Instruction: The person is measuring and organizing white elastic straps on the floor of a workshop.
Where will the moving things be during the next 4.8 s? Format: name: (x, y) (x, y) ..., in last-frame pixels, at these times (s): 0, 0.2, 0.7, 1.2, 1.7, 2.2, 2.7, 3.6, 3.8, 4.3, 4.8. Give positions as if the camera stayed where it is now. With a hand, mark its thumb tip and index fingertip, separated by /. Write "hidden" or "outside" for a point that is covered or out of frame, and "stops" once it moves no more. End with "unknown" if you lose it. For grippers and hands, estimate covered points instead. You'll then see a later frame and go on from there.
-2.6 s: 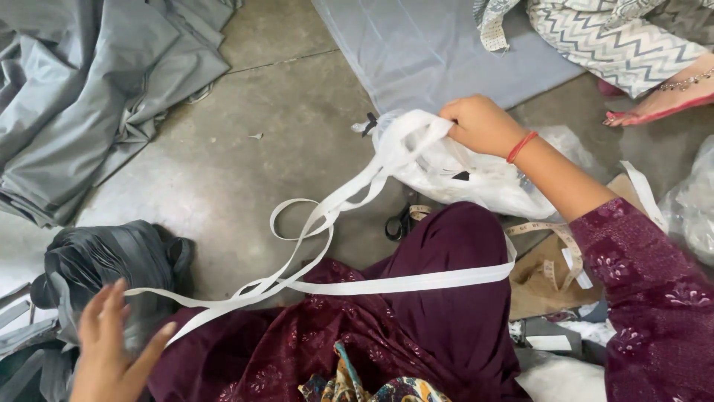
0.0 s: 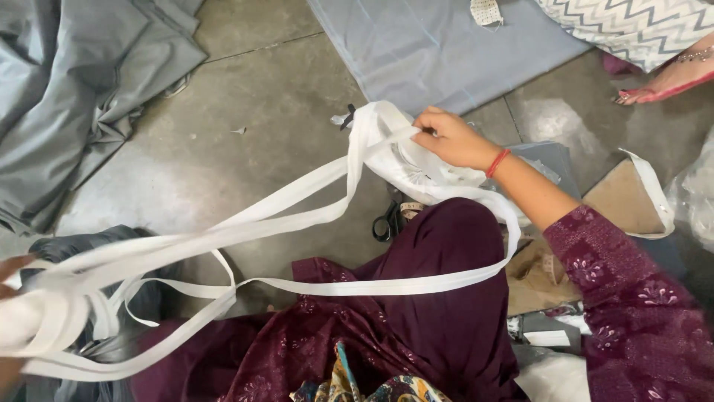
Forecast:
long loose white strap: (190, 246) (261, 247) (247, 252) (260, 240) (246, 225) (229, 202) (208, 255) (202, 241) (201, 248) (189, 251) (189, 251)
white strap bundle in clear plastic: (430, 168) (428, 170) (430, 162) (437, 173) (422, 167) (426, 164) (435, 169) (423, 169) (425, 172) (427, 163) (422, 153)
left hand: (62, 328)/(46, 274) (254, 307)/(246, 248) (390, 176)/(398, 174) (337, 194)/(340, 212) (288, 185)/(290, 175) (234, 185)/(247, 179) (208, 285)/(193, 276) (366, 185)/(359, 168) (405, 226)/(408, 218) (405, 183)/(378, 175) (408, 202)/(419, 185)
right hand: (416, 139)/(418, 134) (375, 137)/(373, 132) (398, 179)/(395, 173) (451, 200)/(441, 178) (403, 173)/(416, 165) (369, 169)/(359, 161) (439, 204)/(440, 198) (413, 191)/(413, 189) (414, 204)/(413, 202) (422, 195)/(423, 193) (427, 199)/(425, 197)

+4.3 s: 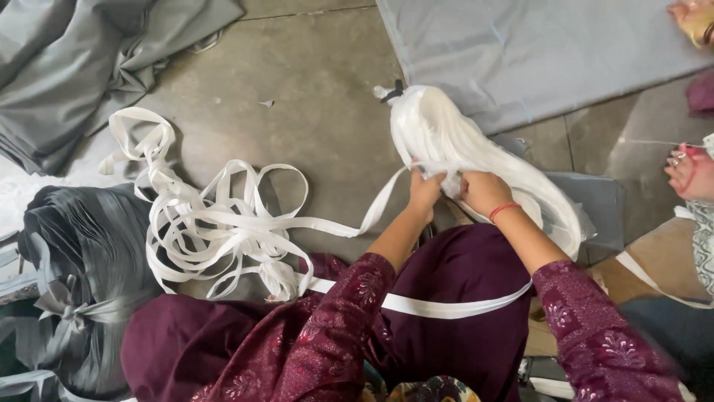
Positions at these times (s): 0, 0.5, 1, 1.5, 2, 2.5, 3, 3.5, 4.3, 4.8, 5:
left hand: (445, 176)/(415, 161) (447, 201)/(462, 184) (443, 199)/(455, 193) (448, 200)/(451, 185) (439, 201)/(441, 196) (462, 191)/(462, 183) (459, 210)/(444, 182) (442, 193)/(447, 191) (448, 196)/(457, 186) (449, 193)/(453, 189) (455, 207)/(460, 190)
right hand: (461, 193)/(463, 191) (466, 198)/(464, 196) (550, 245)/(515, 222) (494, 191)/(494, 194) (471, 197)/(473, 194) (480, 206)/(465, 184) (458, 195)/(454, 189) (459, 205)/(457, 193) (462, 195)/(462, 191) (469, 194)/(466, 186) (483, 200)/(475, 200)

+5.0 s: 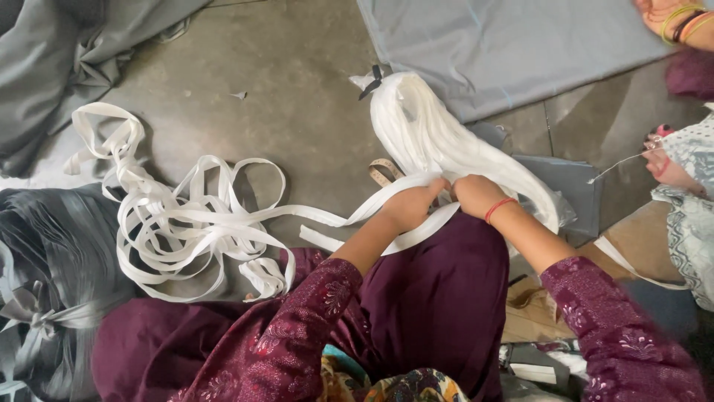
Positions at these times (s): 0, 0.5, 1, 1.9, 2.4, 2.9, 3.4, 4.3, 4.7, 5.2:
white strap bundle in clear plastic: (455, 151) (458, 155) (459, 156) (457, 159) (461, 160) (460, 163) (461, 162) (445, 167) (475, 175) (466, 180)
left hand: (436, 206)/(440, 190) (429, 197)/(434, 184) (433, 193)/(439, 187) (438, 189)/(433, 190) (421, 209)/(419, 192) (426, 199)/(427, 195) (425, 199)/(434, 192) (437, 204)/(450, 198) (454, 213)/(463, 207) (454, 222)/(473, 211)
right hand: (464, 199)/(457, 199) (446, 195)/(444, 190) (460, 205)/(457, 203) (447, 202)/(447, 198) (440, 193)/(442, 184) (446, 199)/(449, 200) (438, 206)/(429, 205) (440, 197)/(431, 190) (457, 202)/(457, 192) (458, 199)/(449, 181)

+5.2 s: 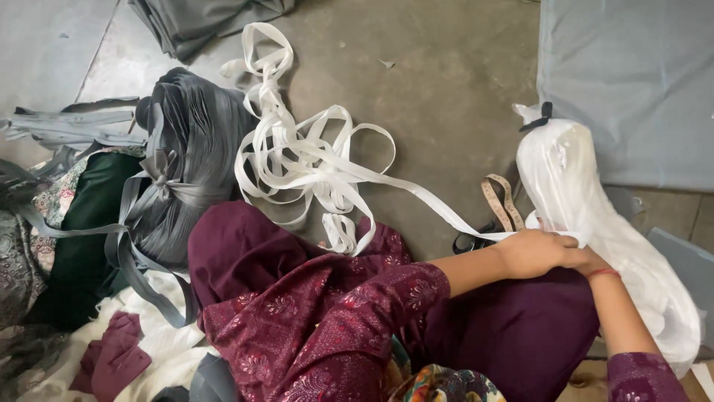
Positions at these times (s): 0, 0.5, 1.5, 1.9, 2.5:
long loose white strap: (303, 162) (316, 173) (299, 254) (313, 254) (306, 230)
white strap bundle in clear plastic: (600, 229) (665, 270) (635, 398) stops
left hand: (563, 264)/(589, 263) (424, 217)/(419, 208) (406, 324)/(413, 303) (265, 261)/(271, 241) (375, 295)/(389, 279)
right hand: (552, 245)/(550, 224) (628, 277)/(628, 263) (563, 356)/(569, 304) (639, 385)/(624, 346) (619, 322)/(609, 298)

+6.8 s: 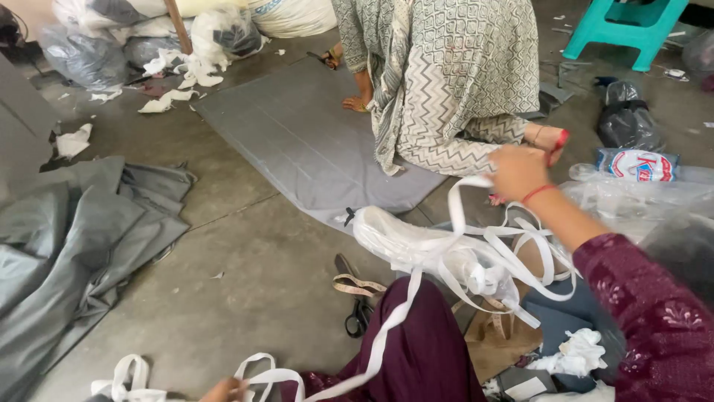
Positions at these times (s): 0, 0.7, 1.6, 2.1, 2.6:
long loose white strap: (430, 262) (341, 373) (216, 352) (151, 341) (280, 360)
right hand: (488, 182)/(495, 173) (395, 355)/(406, 356) unknown

